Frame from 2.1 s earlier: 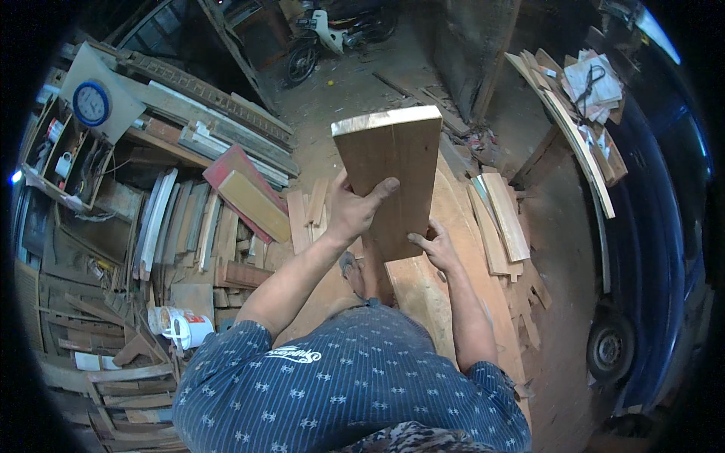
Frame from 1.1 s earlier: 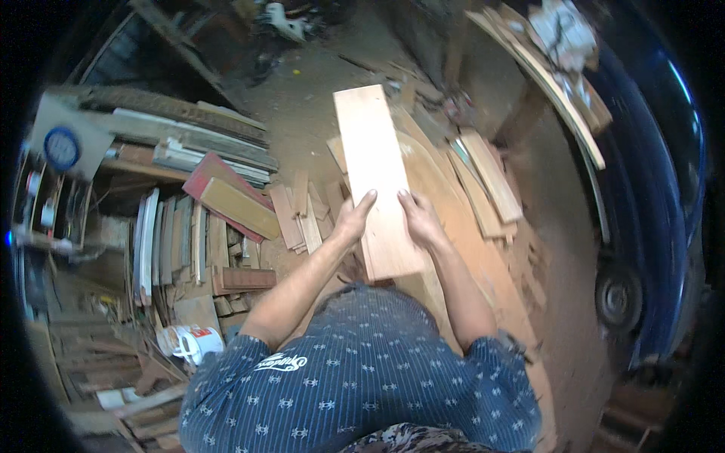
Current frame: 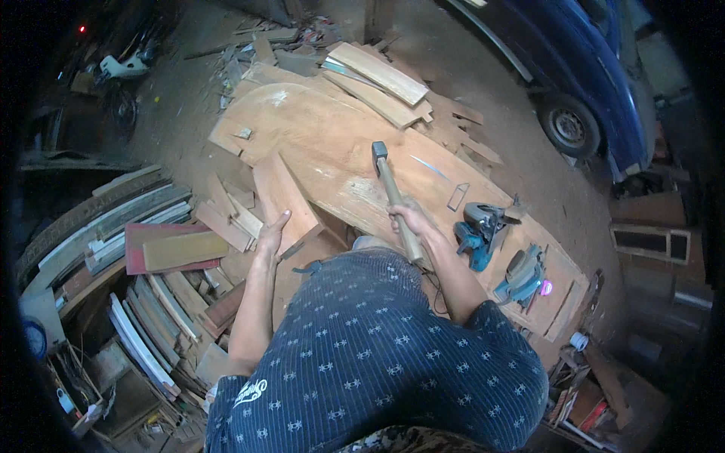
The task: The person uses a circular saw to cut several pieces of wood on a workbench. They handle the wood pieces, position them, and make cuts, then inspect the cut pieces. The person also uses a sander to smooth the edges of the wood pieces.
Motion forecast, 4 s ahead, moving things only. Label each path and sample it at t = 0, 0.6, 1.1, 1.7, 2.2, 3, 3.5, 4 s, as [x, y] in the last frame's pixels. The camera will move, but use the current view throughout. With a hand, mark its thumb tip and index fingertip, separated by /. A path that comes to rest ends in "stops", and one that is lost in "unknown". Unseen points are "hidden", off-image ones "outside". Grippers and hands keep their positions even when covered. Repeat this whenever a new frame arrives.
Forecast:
wide pale wooden plank: [285, 202] [344, 236] [338, 225] [357, 222] [347, 220] [307, 160] [302, 156] [302, 156]
wooden-handled hammer: [393, 197] [543, 242] [562, 293] stops
blue electric planer: [521, 276] [521, 276] [521, 276] [521, 276] [530, 282] [507, 230] [370, 214] [311, 176]
left hand: [286, 210]/[285, 209] [348, 258]/[352, 251] [315, 247]/[321, 239] [349, 247]/[355, 237] [357, 249]/[352, 249] [333, 195]/[318, 195] [330, 259]/[324, 259] [339, 242]/[336, 242]
right hand: [390, 208]/[388, 210] [536, 276]/[541, 266] [564, 291]/[558, 287] [533, 268]/[520, 270] [547, 275]/[539, 274] [549, 258]/[542, 243] [383, 215]/[385, 217] [325, 173]/[331, 181]

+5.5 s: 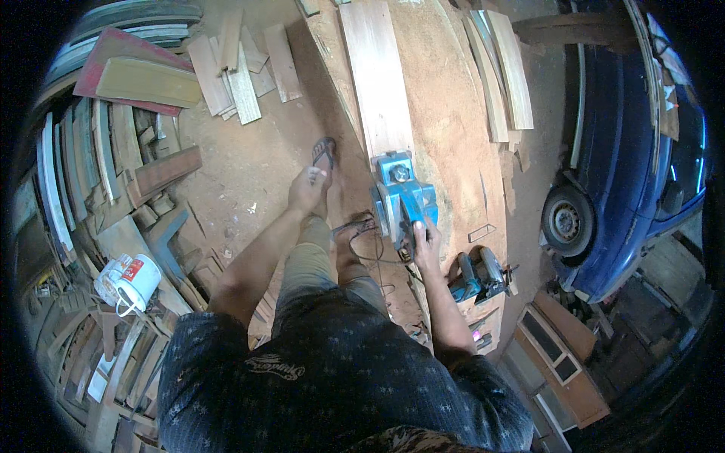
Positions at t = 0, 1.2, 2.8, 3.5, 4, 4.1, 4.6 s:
wide pale wooden plank: [377, 82] [377, 82] [380, 80] [409, 87] [425, 53] stops
blue electric planer: [403, 200] [385, 157] [393, 184] [414, 202] [412, 174] [412, 173] [410, 149]
left hand: [326, 173]/[320, 171] [348, 159]/[334, 145] [383, 95]/[350, 76] [399, 85]/[388, 70] [411, 160]/[400, 139] [412, 157]/[398, 138] [395, 127]/[391, 105]
right hand: [416, 221]/[409, 222] [397, 165]/[393, 168] [406, 195]/[400, 205] [423, 223]/[421, 220] [418, 196]/[414, 193] [418, 195]/[414, 192] [417, 166]/[412, 169]

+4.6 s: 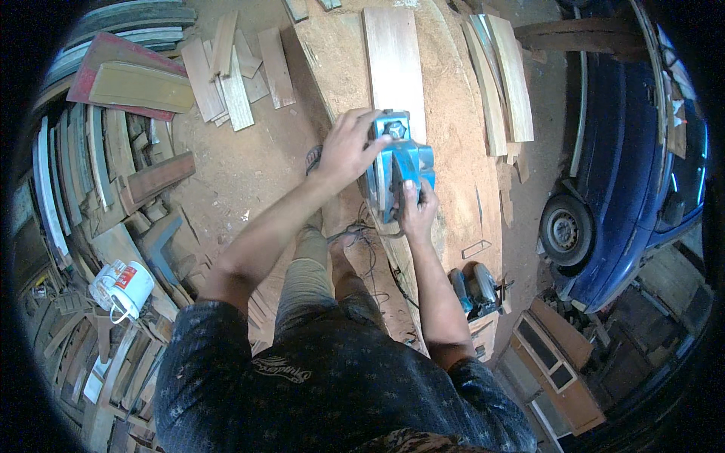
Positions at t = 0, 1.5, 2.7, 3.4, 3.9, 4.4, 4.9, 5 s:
blue electric planer: [399, 164] [386, 98] [394, 12] [413, 174] [416, 132] [412, 27] [420, 138] [420, 166]
left hand: [383, 141]/[379, 117] [346, 223]/[348, 218] [328, 86]/[315, 91] [327, 83]/[309, 90] [327, 85]/[306, 89] [329, 83]/[307, 82] [324, 84]/[307, 91] [325, 82]/[308, 89]
right hand: [406, 182]/[402, 185] [394, 92]/[390, 102] outside/[406, 2] [428, 198]/[422, 196] [431, 144]/[423, 156] outside [432, 147]/[423, 147] [431, 185]/[424, 181]

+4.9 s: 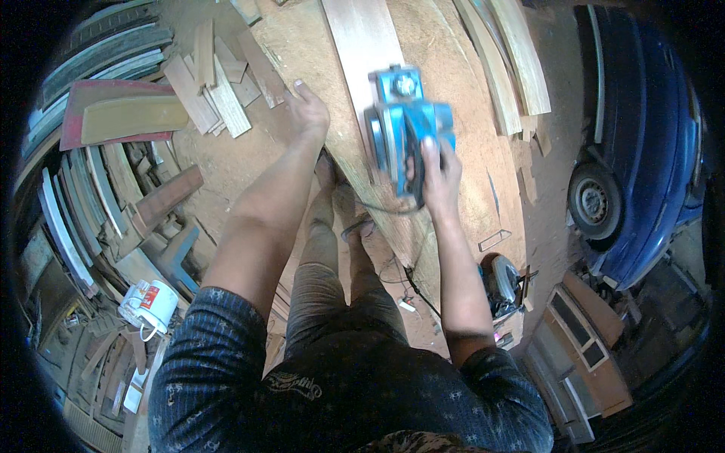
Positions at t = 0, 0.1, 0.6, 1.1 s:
blue electric planer: [408, 130] [414, 162] [413, 152] [370, 7]
right hand: [423, 141]/[415, 140] [428, 184]/[421, 178] [434, 171]/[425, 177] outside

